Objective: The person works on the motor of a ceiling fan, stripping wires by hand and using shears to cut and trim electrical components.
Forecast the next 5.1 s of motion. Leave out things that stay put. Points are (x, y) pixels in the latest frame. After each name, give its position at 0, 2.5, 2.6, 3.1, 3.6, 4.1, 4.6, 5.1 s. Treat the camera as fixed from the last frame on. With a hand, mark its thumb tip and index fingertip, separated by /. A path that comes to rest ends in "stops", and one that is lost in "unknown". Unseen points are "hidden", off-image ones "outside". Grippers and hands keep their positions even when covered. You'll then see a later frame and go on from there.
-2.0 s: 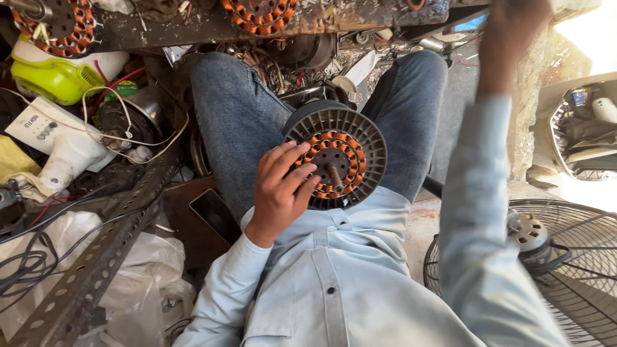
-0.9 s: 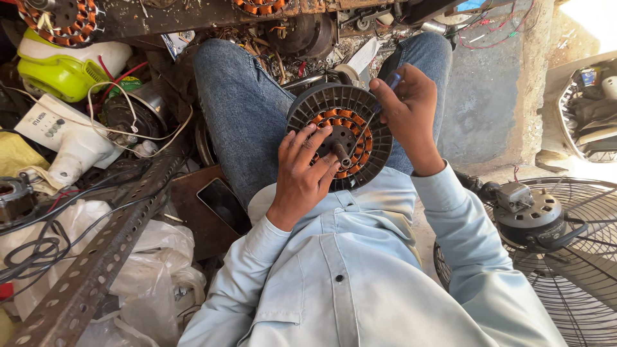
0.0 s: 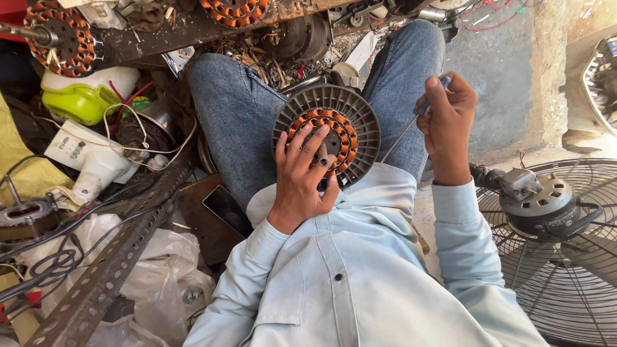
fan stator with copper coils and shaft: (321, 143) (310, 146) (311, 144) (310, 139) (310, 139) (311, 142) (311, 143) (313, 154)
blue-handled screwdriver: (416, 116) hidden hidden hidden outside stops
left hand: (335, 172)/(331, 164) (278, 151)/(267, 136) (282, 141)/(274, 128) (283, 128)/(278, 120) (283, 129)/(279, 124) (283, 130)/(280, 125) (283, 133)/(280, 129) (319, 190)/(298, 134)
right hand: (431, 76)/(433, 90) outside outside outside (300, 1)/outside outside (323, 7)/outside (363, 155)/(362, 152)

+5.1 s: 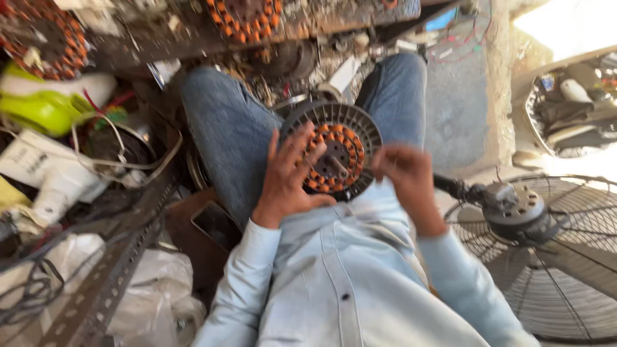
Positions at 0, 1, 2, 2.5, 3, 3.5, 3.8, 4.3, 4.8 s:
orange-handled scissors: outside outside outside outside (380, 111) (355, 194) (359, 199) (355, 211) (377, 154)
thin pale insulation strip: hidden hidden hidden (298, 170) (301, 157) (321, 176) (322, 180) (327, 190) (304, 177)
left hand: (335, 194)/(320, 137) (339, 190)/(324, 138) (321, 188)/(324, 193) (304, 169)/(310, 173) (307, 157)/(314, 157) (323, 180)/(330, 179) (324, 187)/(331, 188) (327, 195)/(335, 195) (309, 188)/(311, 170)
right hand: (375, 160)/(374, 157) (347, 189)/(348, 182) (390, 64)/(389, 57) outside (384, 123)/(385, 96) (355, 225)/(351, 188) (364, 221)/(357, 195) (358, 237)/(357, 211) (379, 168)/(384, 152)

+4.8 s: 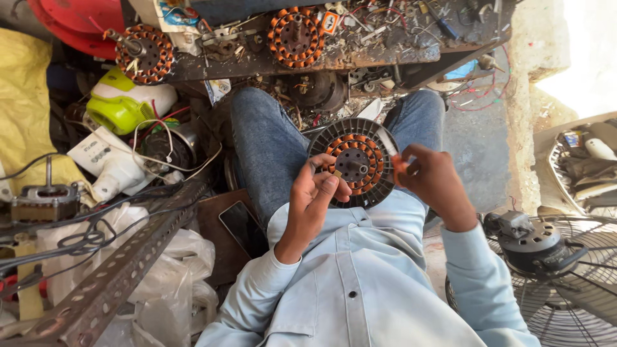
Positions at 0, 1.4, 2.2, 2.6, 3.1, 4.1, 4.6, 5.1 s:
fan stator with copper coils and shaft: (352, 164) (355, 153) (357, 152) (357, 151) (355, 151) (354, 150) (356, 152) (348, 155)
left hand: (334, 176)/(337, 162) (357, 181)/(345, 159) (355, 177)/(355, 170) (356, 177)/(355, 171) (357, 176)/(359, 171) (358, 177)/(358, 171) (354, 175)/(353, 172) (359, 158)/(357, 154)
right hand: (397, 173)/(403, 159) (368, 183)/(369, 175) (363, 182)/(364, 174) (365, 178)/(367, 176) (364, 178)/(366, 178) (365, 178)/(372, 182) (367, 178)/(376, 183) (395, 179)/(404, 184)

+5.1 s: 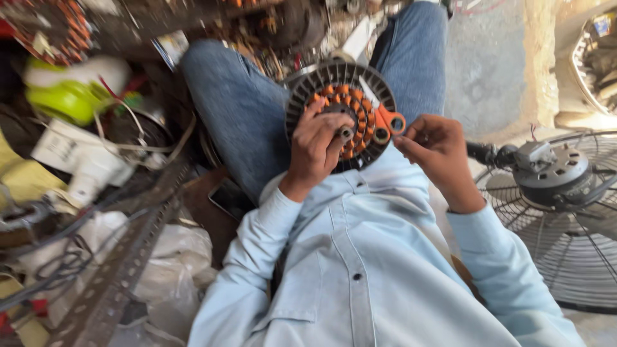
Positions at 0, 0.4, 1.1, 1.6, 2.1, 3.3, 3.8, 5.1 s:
fan stator with copper coils and shaft: (338, 120) (339, 138) (345, 129) (341, 124) (340, 124) (342, 125) (347, 108) outside
left hand: (349, 130)/(347, 123) (298, 115)/(317, 112) (354, 130)/(351, 125) (343, 148)/(333, 136) (353, 160)/(351, 154) (342, 105)/(346, 94) (349, 108)/(349, 85) outside
right hand: (395, 141)/(406, 145) (380, 183)/(377, 172) (433, 150)/(432, 134) (374, 146)/(378, 136) (368, 164)/(369, 160) (402, 92)/(405, 68) (417, 52)/(421, 37) (422, 41)/(414, 34)

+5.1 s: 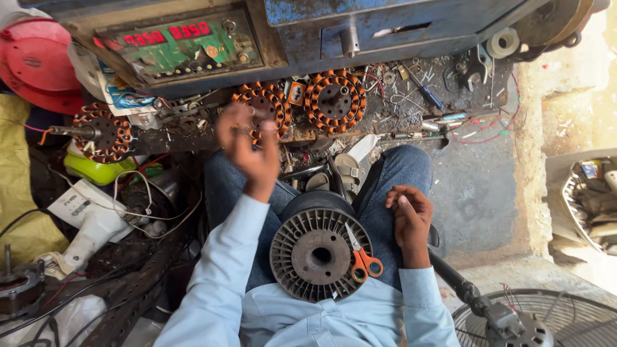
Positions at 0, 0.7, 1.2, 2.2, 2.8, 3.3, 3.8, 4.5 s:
fan stator with copper coils and shaft: (261, 110) (275, 162) (309, 266) (314, 273) stops
left hand: (278, 117)/(263, 105) (254, 158)/(254, 152) (285, 227)/(299, 220) (200, 254)/(211, 244) (215, 255)/(226, 242) (209, 275)/(228, 260) stops
right hand: (402, 199)/(397, 188) (400, 206)/(396, 192) (327, 276)/(318, 257) outside outside outside outside outside

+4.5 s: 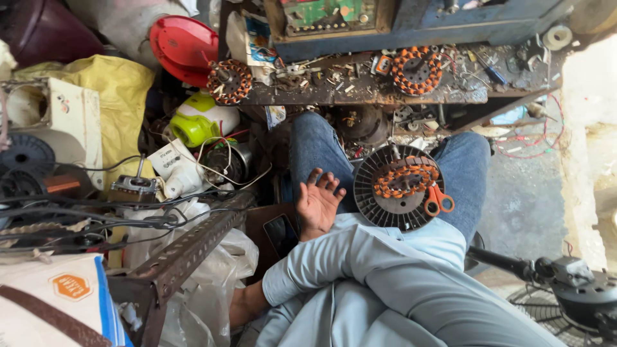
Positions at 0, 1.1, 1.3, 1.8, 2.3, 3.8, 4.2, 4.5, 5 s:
left hand: (300, 184)/(319, 170) (309, 184)/(319, 172) (338, 189)/(336, 180) (362, 163)/(359, 162) outside outside outside outside outside
right hand: (215, 328)/(204, 326) (403, 216)/(401, 205) (405, 212)/(403, 195) (468, 179)/(468, 172) (533, 152)/(536, 150) (525, 102)/(528, 103) (524, 103)/(526, 108) (530, 102)/(527, 103) (518, 99)/(520, 102)

